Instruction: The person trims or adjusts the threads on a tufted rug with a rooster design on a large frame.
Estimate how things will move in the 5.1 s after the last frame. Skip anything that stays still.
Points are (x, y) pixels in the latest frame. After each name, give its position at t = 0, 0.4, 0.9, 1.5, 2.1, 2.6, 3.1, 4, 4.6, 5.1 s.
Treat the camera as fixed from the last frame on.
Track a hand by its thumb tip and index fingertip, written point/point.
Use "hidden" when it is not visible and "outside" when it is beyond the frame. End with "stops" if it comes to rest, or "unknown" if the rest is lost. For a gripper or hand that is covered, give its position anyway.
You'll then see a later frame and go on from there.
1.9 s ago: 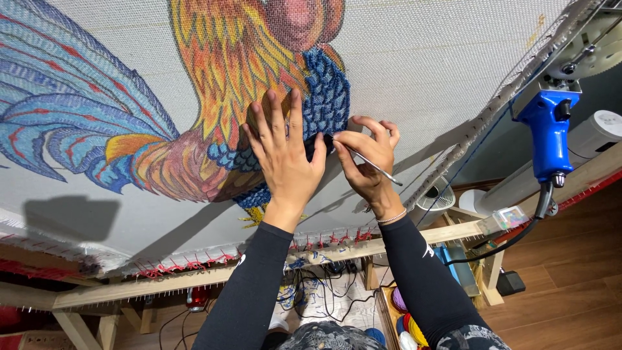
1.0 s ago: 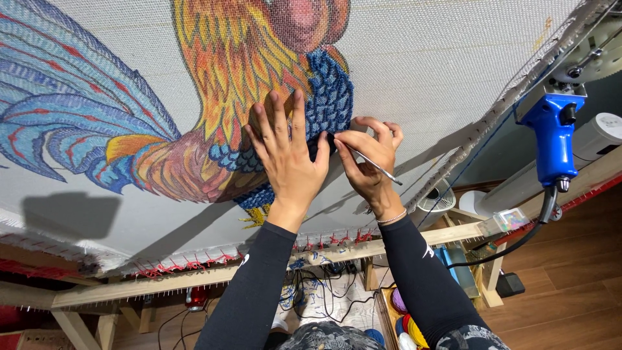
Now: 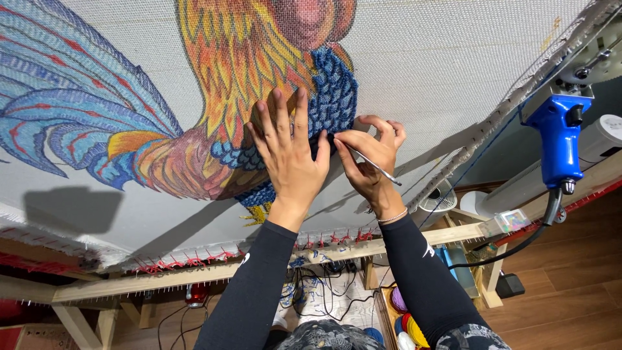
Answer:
small metal scissors: (369, 162) (364, 163) (366, 161) (370, 157) (369, 156) (368, 157) (366, 158) (364, 166) (358, 168) (361, 163)
left hand: (324, 131)/(301, 93) (325, 132)/(300, 94) (326, 134)/(302, 93) (327, 133)/(302, 91) (327, 133)/(301, 92) (327, 132)/(299, 90) (325, 131)/(300, 89) (320, 137)/(294, 100) (316, 133)/(290, 98) (317, 133)/(290, 96)
right hand: (337, 142)/(338, 138) (333, 141)/(334, 135) (335, 139)/(336, 135) (338, 137)/(339, 133) (336, 137)/(336, 131) (335, 138)/(337, 132) (336, 136)/(336, 130) (331, 145)/(331, 139) stops

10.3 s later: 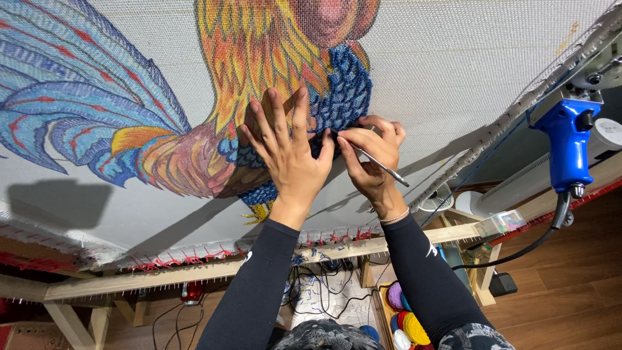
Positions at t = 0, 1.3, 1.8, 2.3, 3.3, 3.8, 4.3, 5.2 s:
small metal scissors: (374, 160) (373, 159) (382, 161) (376, 172) (360, 169) stops
left hand: (328, 131)/(302, 92) (328, 130)/(302, 93) (329, 138)/(301, 93) (327, 136)/(292, 98) (318, 133)/(285, 97) stops

